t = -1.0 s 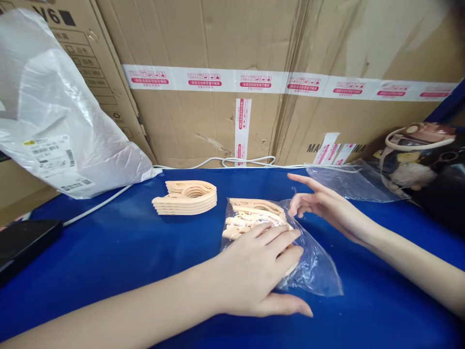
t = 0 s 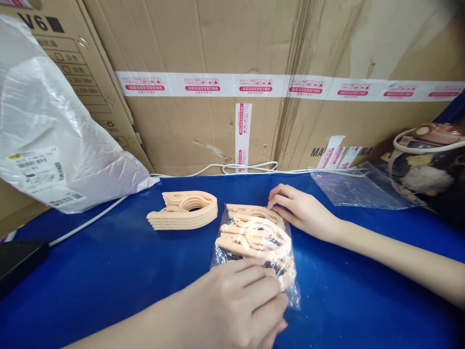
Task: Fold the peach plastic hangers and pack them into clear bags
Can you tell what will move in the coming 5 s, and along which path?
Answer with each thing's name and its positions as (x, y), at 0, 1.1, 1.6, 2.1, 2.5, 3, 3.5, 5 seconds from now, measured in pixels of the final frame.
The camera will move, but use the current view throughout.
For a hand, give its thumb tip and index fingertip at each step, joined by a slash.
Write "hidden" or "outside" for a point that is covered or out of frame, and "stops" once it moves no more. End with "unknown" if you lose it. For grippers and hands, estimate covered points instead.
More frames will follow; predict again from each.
clear bag of peach hangers: (254, 246) (256, 221) (252, 184) (251, 185) stops
clear plastic bag: (360, 188) (360, 188) (360, 188) (368, 190) (351, 226) (315, 308) (292, 288) (276, 290)
left hand: (284, 313)/(290, 305) (271, 254)/(277, 225) (269, 202)/(267, 191) (266, 200)/(266, 185) (297, 258)/(304, 223) (245, 302)/(250, 246) (230, 288)/(231, 238) (217, 235)/(213, 220)
right hand: (276, 206)/(270, 210) (274, 216)/(262, 200) (256, 176)/(248, 174) (301, 176)/(299, 174) unknown

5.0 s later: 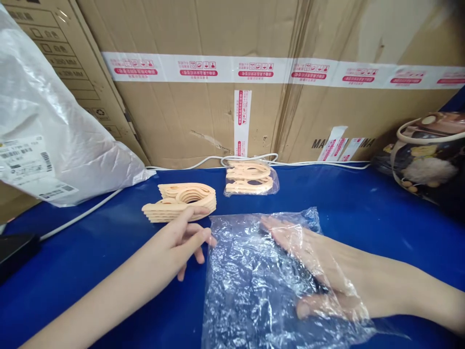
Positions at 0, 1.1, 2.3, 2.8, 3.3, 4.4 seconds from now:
clear plastic bag: (276, 281) (282, 286) (279, 272) stops
left hand: (215, 227)/(211, 212) (226, 229)/(209, 225) (241, 303)/(235, 227) (243, 301)/(236, 225) (240, 304)/(238, 227) (180, 206)/(179, 173)
right hand: (305, 311)/(274, 227) (319, 317)/(272, 252) (325, 273)/(290, 228) (299, 225)/(308, 211) (299, 218)/(305, 206) (315, 237)/(295, 203)

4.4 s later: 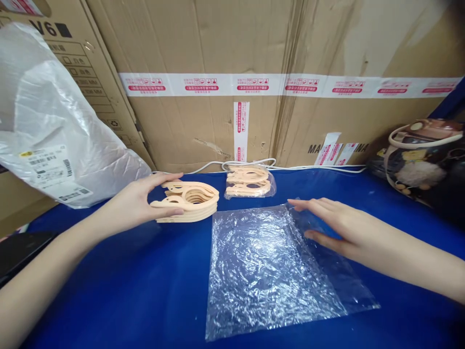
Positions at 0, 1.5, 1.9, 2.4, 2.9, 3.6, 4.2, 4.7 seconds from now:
peach folding hanger: (187, 195) (324, 203) (326, 223) (320, 227) (284, 228) (249, 229) (246, 228) (246, 224)
left hand: (185, 206)/(184, 177) (237, 290)/(238, 219) (230, 295)/(233, 225) (228, 296)/(235, 226) (231, 296)/(232, 226) (236, 298)/(248, 242) (231, 293)/(261, 274) (226, 282)/(255, 258)
right hand: (305, 234)/(289, 204) (326, 231)/(309, 186) (339, 248)/(309, 207) (338, 250)/(305, 209) (308, 244)/(288, 199) (279, 231)/(273, 203) (278, 233)/(272, 206) (286, 239)/(273, 206)

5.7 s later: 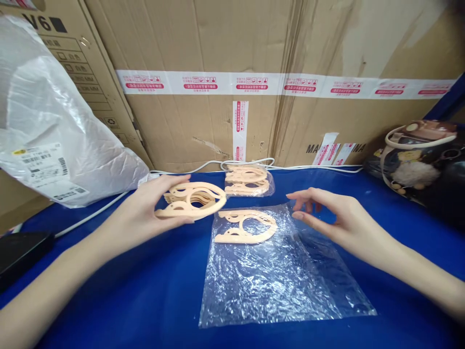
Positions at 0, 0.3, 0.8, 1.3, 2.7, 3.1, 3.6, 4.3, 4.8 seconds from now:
peach folding hanger: (190, 200) (253, 244) (258, 237) (269, 253) hidden (264, 272) (254, 272) stops
left hand: (195, 219)/(194, 180) (251, 273)/(252, 214) (254, 265)/(253, 205) (274, 302)/(256, 206) (221, 317)/(227, 232) (228, 304)/(233, 237) (228, 293)/(230, 235) (230, 294)/(233, 238) (232, 297)/(229, 236)
right hand: (296, 216)/(287, 203) (284, 237)/(287, 249) (286, 233)/(286, 245) (288, 291)/(273, 211) unknown

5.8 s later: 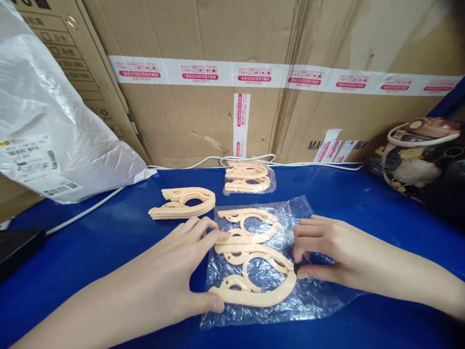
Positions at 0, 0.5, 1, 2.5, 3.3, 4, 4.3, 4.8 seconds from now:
peach folding hanger: (185, 200) (185, 201) (194, 196) (263, 241) (339, 216) (306, 230) (277, 225) (254, 225)
left hand: (224, 301)/(230, 240) (182, 215)/(184, 177) (195, 214)/(194, 176) (253, 271)/(252, 211) (213, 219)/(225, 214) (215, 211)/(227, 215) (219, 208)/(226, 214) (221, 211)/(219, 217)
right hand: (298, 276)/(301, 274) (303, 237)/(299, 237) (304, 232)/(296, 229) (292, 238)/(286, 237) (343, 225)/(321, 190) (312, 246)/(300, 213) (297, 242)/(294, 213) (280, 228)/(282, 208)

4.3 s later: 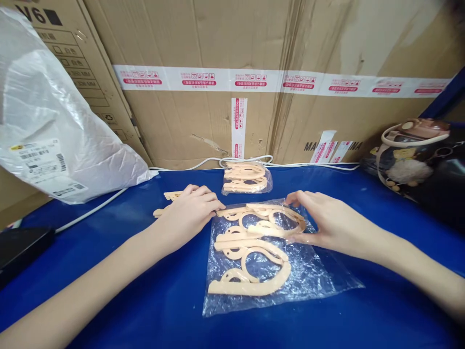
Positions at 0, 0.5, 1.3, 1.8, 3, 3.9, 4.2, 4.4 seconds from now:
peach folding hanger: (270, 221) (249, 221) (245, 223) stops
peach folding hanger: (173, 202) (173, 202) (188, 202) (193, 201) (259, 229) (261, 233) (263, 239) (261, 235)
left hand: (217, 207)/(224, 212) (219, 209)/(217, 215) (213, 206)/(217, 206) (213, 205)/(215, 198) (237, 247)/(251, 204) (245, 258)/(254, 207) (252, 273)/(256, 206) (248, 264)/(254, 203)
right hand: (290, 237)/(288, 211) (274, 224)/(277, 206) (270, 229)/(273, 208) (270, 229)/(272, 209) (292, 218)/(294, 226) (285, 229)/(283, 240) (286, 232)/(291, 244) (287, 232)/(289, 244)

